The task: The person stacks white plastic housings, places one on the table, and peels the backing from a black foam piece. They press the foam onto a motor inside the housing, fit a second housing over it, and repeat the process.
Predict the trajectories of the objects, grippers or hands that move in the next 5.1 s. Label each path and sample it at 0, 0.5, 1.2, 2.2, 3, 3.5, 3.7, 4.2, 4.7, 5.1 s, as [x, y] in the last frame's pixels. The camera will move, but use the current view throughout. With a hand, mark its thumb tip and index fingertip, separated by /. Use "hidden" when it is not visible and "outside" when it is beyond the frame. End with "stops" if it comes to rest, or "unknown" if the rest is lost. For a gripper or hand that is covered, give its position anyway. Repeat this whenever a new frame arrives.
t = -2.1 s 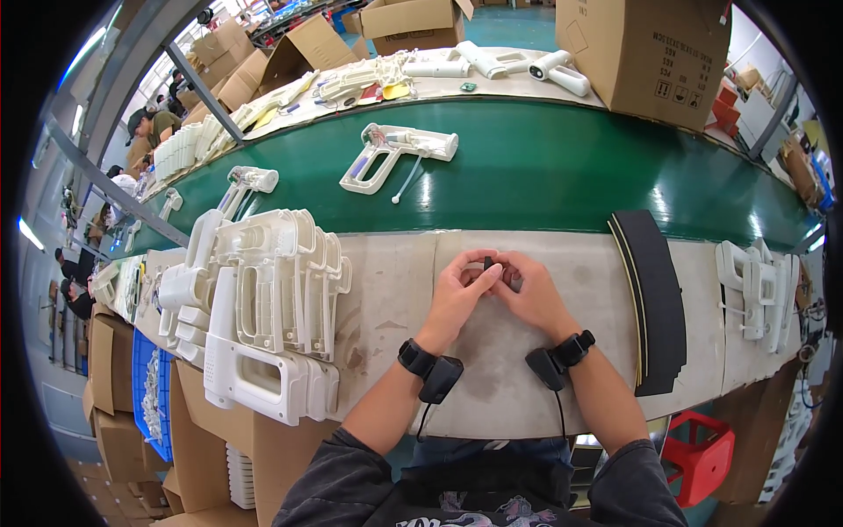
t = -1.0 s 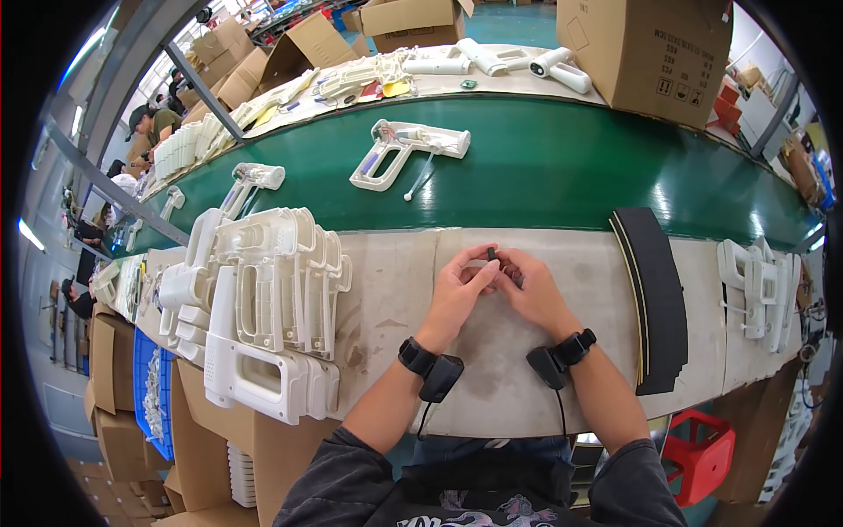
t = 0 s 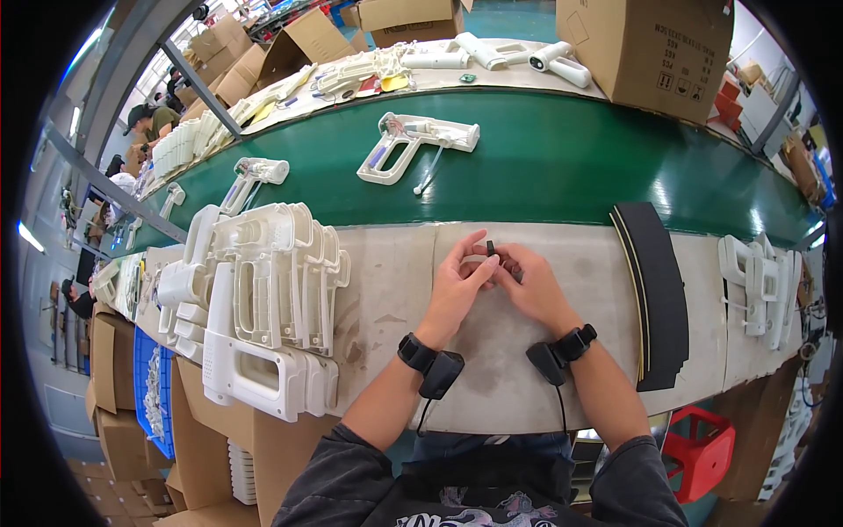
small black foam piece: [490, 248] [490, 247] [487, 247] [443, 223] [410, 212] [390, 209] [397, 208] [474, 247] [493, 263] [517, 260]
white plastic housing with motor and battery: [416, 138] [416, 138] [416, 138] [416, 138] [444, 132] [499, 202] [509, 260] [510, 296] stops
left hand: [494, 258]/[490, 237] [492, 258]/[490, 243] [492, 256]/[488, 243] [456, 229]/[456, 215] [426, 218]/[425, 204] [401, 213]/[403, 200] [404, 213]/[407, 200] [468, 246]/[470, 225] [497, 263]/[493, 250] [475, 241]/[479, 236]
right hand: [495, 268]/[493, 250] [494, 269]/[493, 252] [492, 269]/[492, 253] [456, 207]/[455, 193] [435, 169]/[434, 159] [507, 281]/[500, 263] [512, 344]/[506, 326] [524, 356]/[517, 326] [518, 277]/[510, 259] [536, 272]/[529, 249]

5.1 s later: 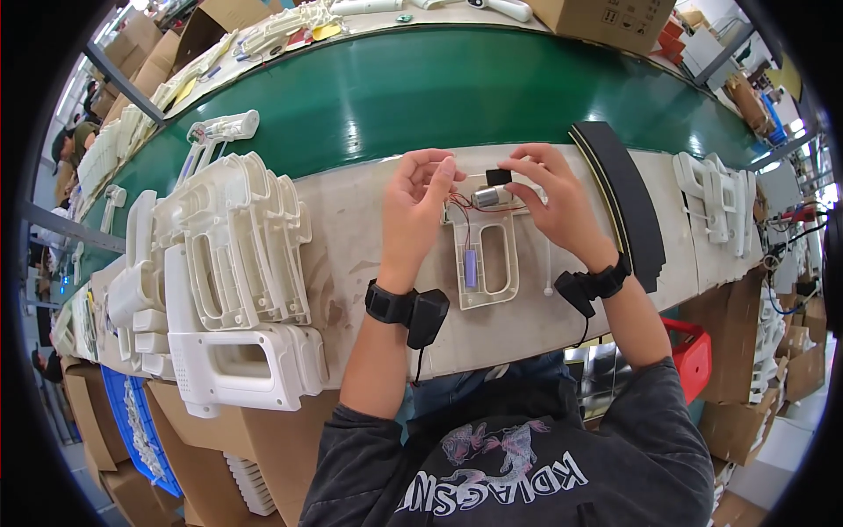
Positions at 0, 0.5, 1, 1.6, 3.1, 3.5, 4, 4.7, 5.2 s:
small black foam piece: [498, 177] [496, 190] [497, 189] [498, 190] [498, 190] [498, 190] [494, 190] [530, 161] [536, 159]
right hand: [513, 189]/[505, 166] [513, 197]/[503, 177] [512, 199]/[503, 179] [535, 155]/[529, 143] [527, 196]/[513, 162] [518, 204]/[506, 165] [496, 205]/[486, 174] [531, 170]/[528, 148] [538, 165]/[535, 147]

